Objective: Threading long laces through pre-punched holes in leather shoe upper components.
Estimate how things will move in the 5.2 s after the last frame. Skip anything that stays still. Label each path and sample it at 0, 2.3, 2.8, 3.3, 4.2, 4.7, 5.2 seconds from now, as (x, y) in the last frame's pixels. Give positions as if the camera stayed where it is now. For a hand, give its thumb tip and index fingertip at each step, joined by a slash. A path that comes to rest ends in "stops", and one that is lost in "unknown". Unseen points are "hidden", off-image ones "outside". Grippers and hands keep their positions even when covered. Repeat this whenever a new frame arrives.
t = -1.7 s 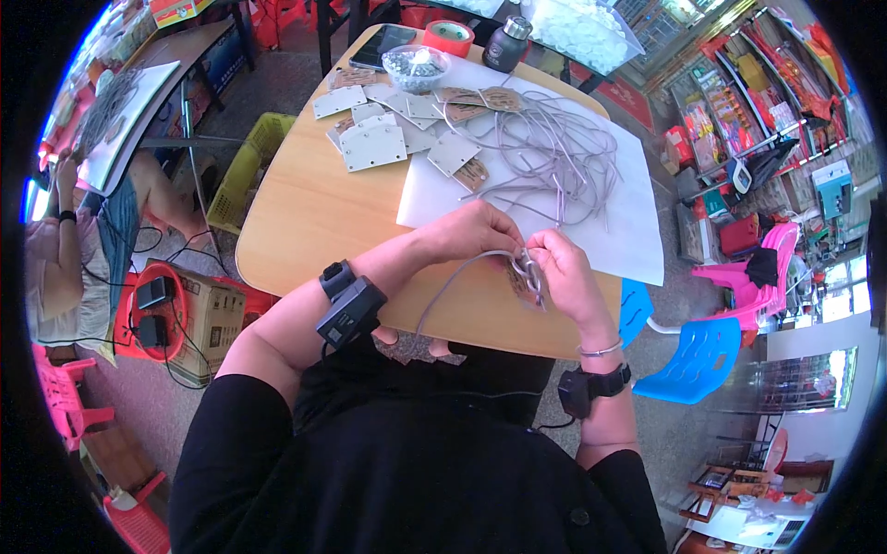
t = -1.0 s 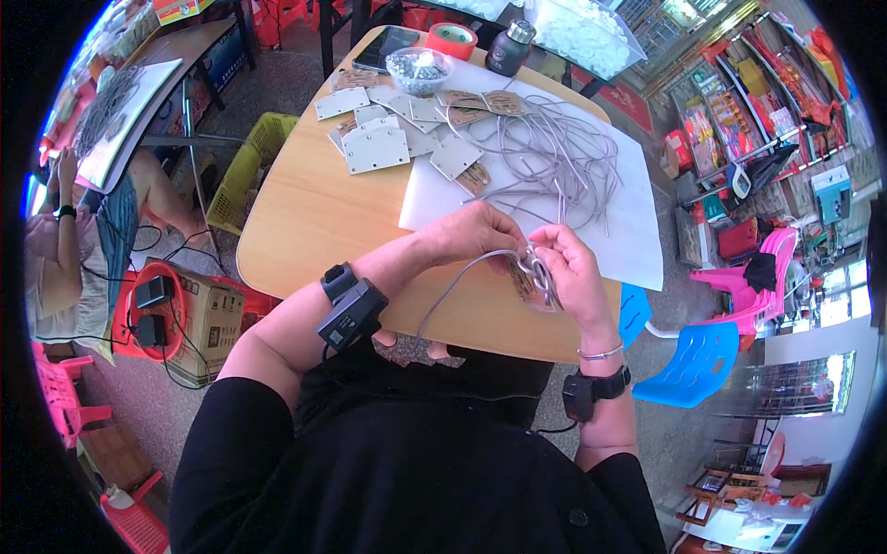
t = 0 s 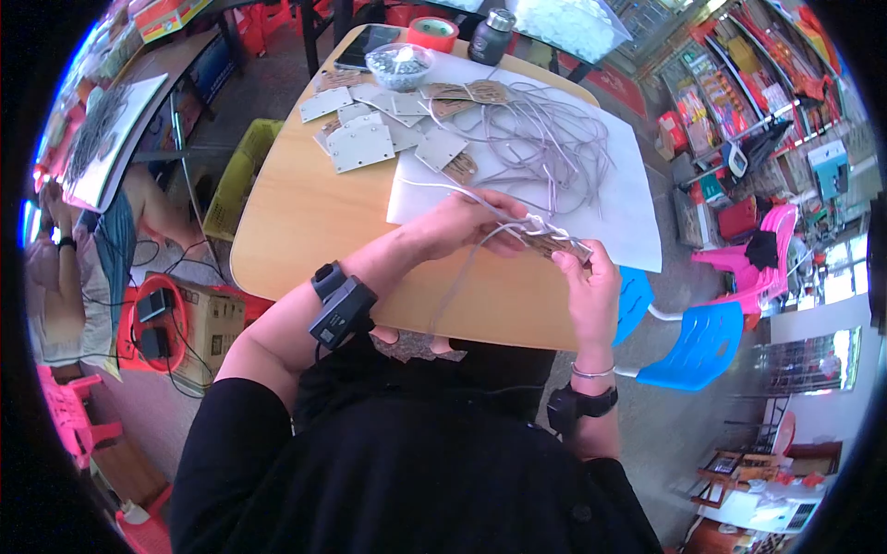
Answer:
brown patterned leather piece: (550, 245) (520, 311) (529, 289) (446, 359) (462, 311) (468, 306) (471, 304)
grey lace: (520, 226) (503, 288) (481, 250) (511, 267) (508, 279) (510, 269) (506, 267)
left hand: (511, 215)/(523, 217) (486, 286)/(486, 274) (515, 272)/(520, 265) (478, 345)/(489, 335) (501, 274)/(512, 261) (507, 280)/(505, 271) (507, 266)/(509, 260)
right hand: (558, 254)/(564, 251) (544, 309)/(545, 308) (551, 288)/(543, 281) (474, 346)/(480, 310) (511, 298)/(515, 289) (520, 277)/(521, 274) (523, 274)/(520, 272)

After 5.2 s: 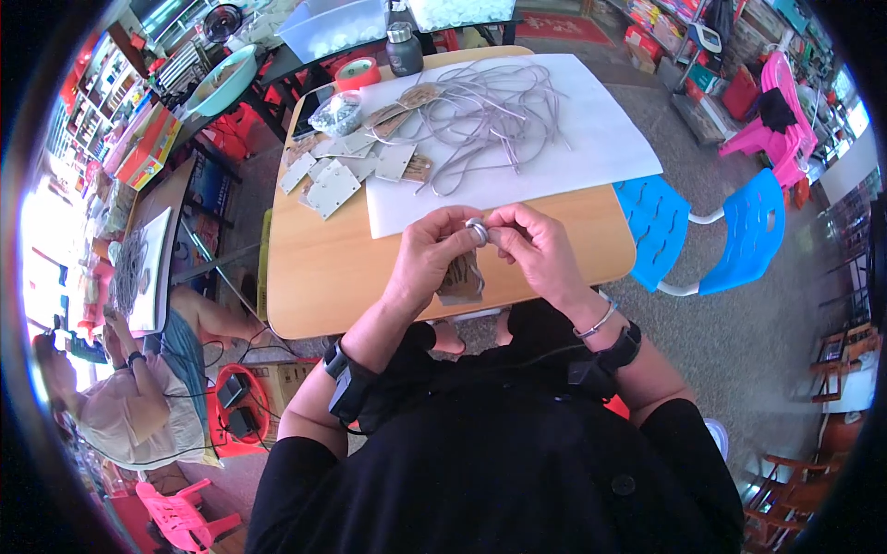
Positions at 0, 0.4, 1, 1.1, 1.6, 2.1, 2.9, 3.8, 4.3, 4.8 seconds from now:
brown patterned leather piece: (460, 277) (467, 274) (460, 274) (463, 269) (482, 259) (476, 259) (470, 263) (466, 269) (486, 273) (492, 276)
grey lace: (477, 231) (471, 231) (468, 225) (465, 223) (483, 211) (490, 218) (493, 220) (497, 207) (506, 213) (506, 225)
left hand: (476, 230)/(479, 225) (474, 234)/(479, 232) (465, 226)/(475, 220) (466, 227)/(478, 220) (476, 217)/(486, 210) (486, 210)/(489, 208) (485, 213)/(485, 218) (481, 215)/(491, 226) (500, 216)/(513, 249) (513, 227)/(517, 260)
right hand: (492, 231)/(491, 231) (487, 239)/(490, 238) (489, 227)/(492, 223) (492, 221)/(494, 214) (491, 220)/(500, 217) (500, 206)/(499, 221) (510, 203)/(503, 215) (505, 176)/(510, 190) (511, 121)/(519, 147) (496, 127)/(509, 153)

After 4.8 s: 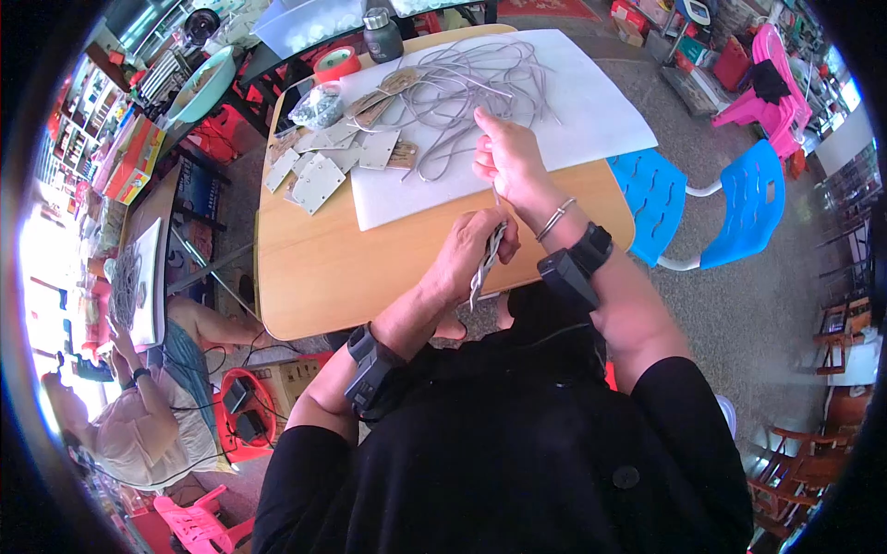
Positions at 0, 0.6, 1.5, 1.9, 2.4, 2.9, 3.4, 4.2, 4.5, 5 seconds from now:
brown patterned leather piece: (485, 262) (469, 210) (227, 204) hidden hidden hidden hidden hidden hidden hidden
grey lace: (496, 208) (421, 181) (208, 258) hidden hidden hidden hidden hidden hidden hidden
brown patterned leather piece: (317, 184) (317, 184) (317, 184) (325, 176) (313, 184) (441, 201) (455, 201) (330, 148) (339, 147) (383, 162)
grey lace: hidden hidden hidden hidden hidden hidden (500, 152) (511, 174) (504, 208) (481, 232)
left hand: (503, 210)/(510, 244) (418, 178)/(441, 176) (199, 219)/(223, 219) (331, 183)/(318, 171) (307, 168)/(321, 154) (448, 201)/(461, 191) (453, 190)/(461, 189) (314, 144)/(325, 133) (323, 140)/(333, 132) (373, 153)/(386, 154)
right hand: (479, 106)/(495, 132) (481, 208)/(489, 206) (492, 213)/(490, 210) (494, 217)/(492, 214) (494, 219)/(492, 215) (456, 178)/(461, 166) (526, 149)/(521, 137) (537, 204)/(542, 201) (547, 220)/(556, 217) (545, 153)/(514, 138)

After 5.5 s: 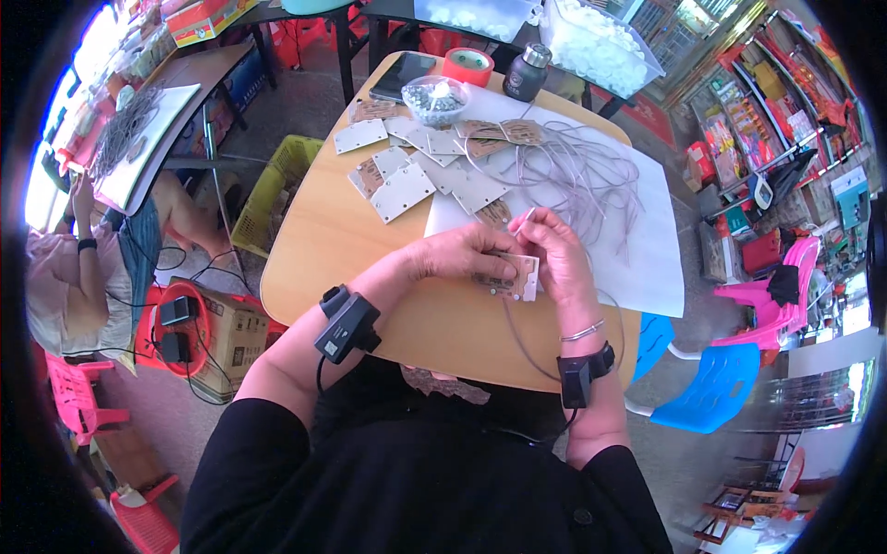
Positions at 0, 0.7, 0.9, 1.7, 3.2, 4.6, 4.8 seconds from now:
brown patterned leather piece: (510, 276) (501, 247) (499, 249) (499, 250) (501, 252) (498, 241) (495, 252)
grey lace: (534, 360) (530, 340) (528, 340) (531, 337) (522, 340) (533, 336) (524, 334)
left hand: (511, 276)/(520, 272) (505, 227)/(512, 231) (508, 234)/(512, 234) (506, 225)/(510, 231) (507, 239)/(508, 236) (500, 231)/(499, 228) (500, 235)/(498, 230)
right hand: (533, 218)/(526, 219) (531, 233)/(523, 229) (532, 234)/(523, 230) (526, 235)/(523, 235) (527, 236)/(515, 241) (525, 233)/(514, 223) (514, 234)/(515, 222)

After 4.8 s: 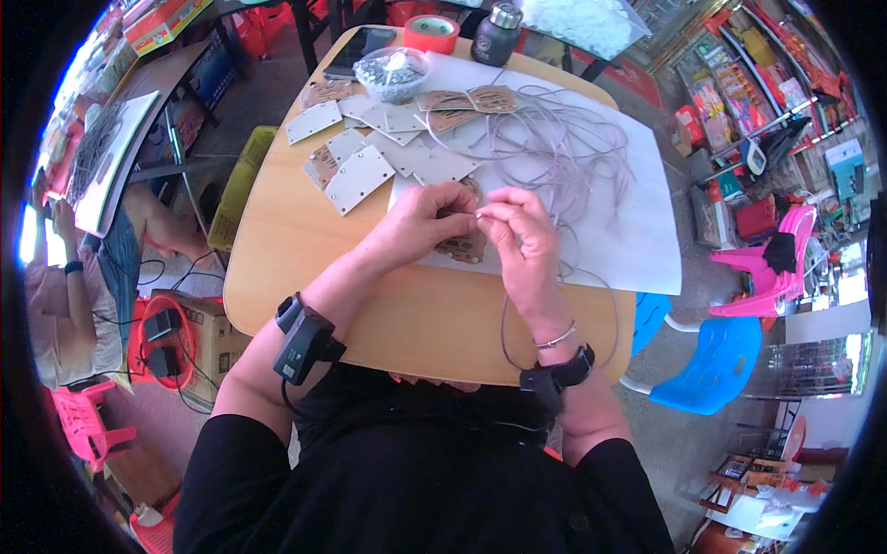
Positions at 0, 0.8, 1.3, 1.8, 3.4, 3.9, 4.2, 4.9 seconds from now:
brown patterned leather piece: (463, 244) (439, 331) (431, 331) (382, 337) stops
grey lace: (503, 332) (521, 315) (548, 302) (481, 353) (460, 309) (461, 316) (460, 306) (451, 314)
left hand: (472, 220)/(470, 214) (461, 310)/(473, 300) (468, 309)/(481, 300) (505, 257)/(505, 259) (509, 244)/(516, 251) (500, 229)/(503, 247) (490, 213)/(499, 238) (504, 246)/(494, 273)
right hand: (486, 220)/(486, 206) (595, 292)/(600, 294) (634, 236)/(633, 231) (525, 276)/(534, 259) (534, 191)/(538, 177) (574, 169)/(581, 157) (552, 189)/(553, 185) (505, 205)/(493, 193)

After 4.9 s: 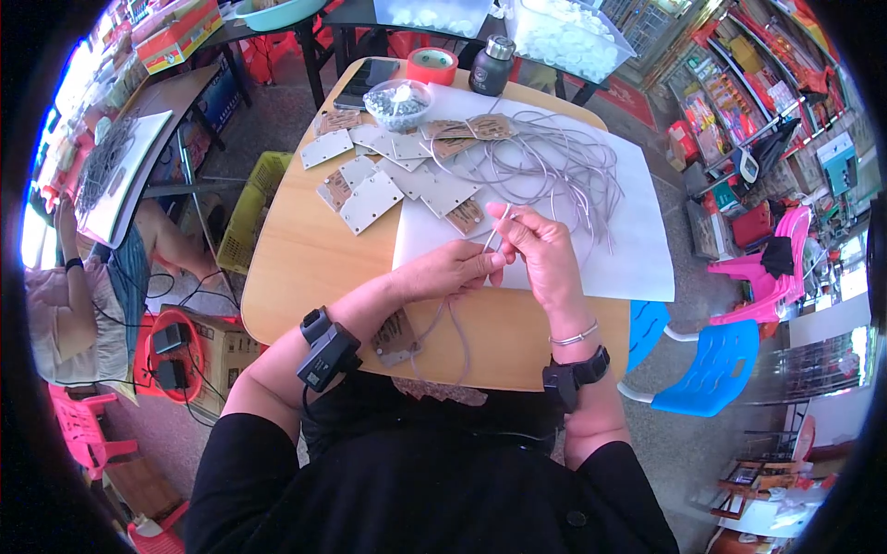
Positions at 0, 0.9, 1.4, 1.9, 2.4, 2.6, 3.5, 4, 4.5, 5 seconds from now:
brown patterned leather piece: (395, 338) (439, 297) (434, 316) (437, 309) (465, 324) (497, 340) (498, 328) (498, 325) (511, 314) (509, 323)
grey lace: (457, 321) (542, 309) (547, 264) (543, 285) (526, 375) (510, 375) (502, 377) (501, 376) (535, 376) (521, 380)
left hand: (504, 257)/(496, 283) (424, 279)/(422, 258) (412, 291)/(409, 280) (414, 277)/(414, 267) (437, 279)/(444, 275) (464, 289)/(472, 285) (480, 282)/(485, 289) (476, 276)/(488, 284) (485, 274)/(503, 279) (488, 296)/(511, 290)
right hand: (503, 220)/(493, 210) (639, 240)/(624, 231) (651, 249)/(645, 249) (636, 263)/(635, 261) (602, 285)/(593, 274) (506, 292)/(505, 287) (506, 287)/(502, 283) (508, 287)/(506, 281) (568, 304)/(556, 289) (525, 301)/(520, 296)

